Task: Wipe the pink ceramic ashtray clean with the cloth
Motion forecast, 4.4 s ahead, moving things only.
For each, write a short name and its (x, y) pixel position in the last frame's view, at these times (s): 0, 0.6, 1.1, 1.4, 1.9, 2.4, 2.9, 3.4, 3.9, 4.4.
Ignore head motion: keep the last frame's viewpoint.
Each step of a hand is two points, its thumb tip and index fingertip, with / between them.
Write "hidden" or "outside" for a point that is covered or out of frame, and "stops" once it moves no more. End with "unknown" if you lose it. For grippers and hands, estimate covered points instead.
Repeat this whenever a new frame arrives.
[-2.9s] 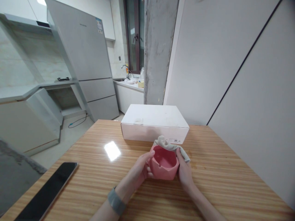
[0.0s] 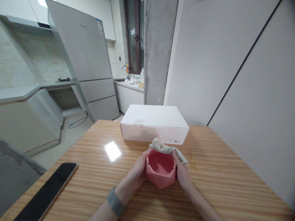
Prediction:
pink ceramic ashtray: (161, 168) (164, 165) (156, 154) (164, 160) (159, 156) (163, 167) (161, 157) (160, 164) (162, 165) (157, 156)
left hand: (151, 149)/(160, 153) (157, 158)/(162, 157) (150, 149)/(154, 147) (154, 152)/(159, 155) (151, 150)/(154, 152) (151, 151)/(156, 158) (151, 150)/(157, 154) (151, 151)/(157, 156) (151, 149)/(161, 153) (148, 148)/(155, 144)

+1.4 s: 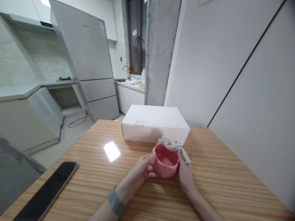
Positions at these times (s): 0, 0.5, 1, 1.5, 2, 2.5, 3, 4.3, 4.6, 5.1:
pink ceramic ashtray: (165, 161) (160, 157) (164, 167) (162, 158) (161, 164) (163, 166) (158, 157) (162, 166) (160, 158) (162, 169)
left hand: (155, 152)/(160, 156) (152, 151)/(155, 153) (152, 152)/(157, 158) (152, 151)/(158, 155) (152, 152)/(157, 157) (152, 150)/(162, 154) (149, 149)/(156, 145) (153, 152)/(159, 155) (155, 153)/(157, 151) (153, 150)/(161, 151)
right hand: (177, 149)/(172, 147) (172, 152)/(168, 147) (175, 151)/(169, 147) (176, 152)/(172, 145) (173, 152)/(168, 148) (176, 151)/(170, 147) (171, 153)/(169, 146) (174, 151)/(168, 148) stops

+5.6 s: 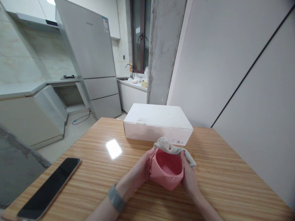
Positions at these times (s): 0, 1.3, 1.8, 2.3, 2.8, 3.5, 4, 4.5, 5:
pink ceramic ashtray: (166, 169) (164, 162) (161, 164) (165, 171) (166, 164) (163, 170) (165, 167) (167, 165) (164, 165)
left hand: (154, 150)/(165, 154) (154, 152)/(161, 151) (153, 149)/(160, 152) (155, 153)/(163, 160) (152, 148)/(162, 159) (154, 149)/(164, 154) (154, 148)/(164, 156) (156, 154)/(163, 158) (155, 152)/(163, 151)
right hand: (180, 150)/(173, 148) (177, 152)/(172, 145) (173, 152)/(168, 146) (176, 149)/(170, 149) (179, 148)/(172, 147) (175, 151)/(169, 149) (178, 149)/(171, 147) (180, 149)/(174, 145) (176, 150)/(170, 145)

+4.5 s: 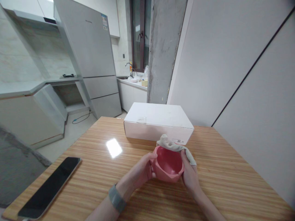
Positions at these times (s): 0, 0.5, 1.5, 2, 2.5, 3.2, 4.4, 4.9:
pink ceramic ashtray: (168, 165) (165, 164) (161, 152) (160, 154) (159, 154) (165, 155) (163, 153) (162, 151)
light grey cloth: (177, 147) (173, 147) (177, 148) (180, 151) (178, 153) (180, 153) stops
left hand: (157, 154)/(164, 157) (157, 151)/(164, 150) (153, 149)/(159, 143) (150, 146)/(157, 144) (150, 145)/(157, 144) (157, 151)/(160, 146) (155, 151)/(158, 145) (151, 147)/(155, 143)

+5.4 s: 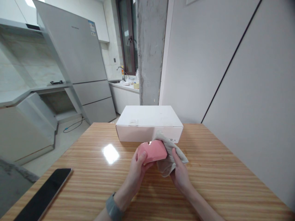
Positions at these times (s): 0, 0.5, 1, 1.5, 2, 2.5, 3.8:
pink ceramic ashtray: (153, 152) (155, 153) (152, 154) (157, 151) (151, 153) (159, 148) (156, 152)

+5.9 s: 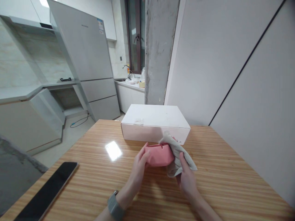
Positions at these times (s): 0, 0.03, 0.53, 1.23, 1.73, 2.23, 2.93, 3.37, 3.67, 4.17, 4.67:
pink ceramic ashtray: (159, 155) (160, 155) (162, 159) (167, 158) (158, 157) (165, 160) (163, 156) (165, 163) (155, 156) (163, 158) (160, 157)
light grey cloth: (178, 155) (179, 154) (180, 152) (184, 147) (178, 155) (179, 154) (181, 153) (182, 153) (172, 159) (181, 152) (178, 155)
left hand: (151, 150)/(150, 143) (153, 151)/(151, 143) (160, 158)/(150, 143) (158, 155)/(150, 141) (155, 154)/(151, 144) (159, 157)/(155, 144) (153, 149)/(150, 141) (160, 163)/(156, 144) (158, 155)/(149, 143) (158, 161)/(154, 142) (155, 153)/(151, 141)
right hand: (179, 153)/(176, 146) (180, 152)/(176, 146) (178, 152)/(175, 146) (184, 147)/(176, 145) (177, 151)/(172, 147) unknown

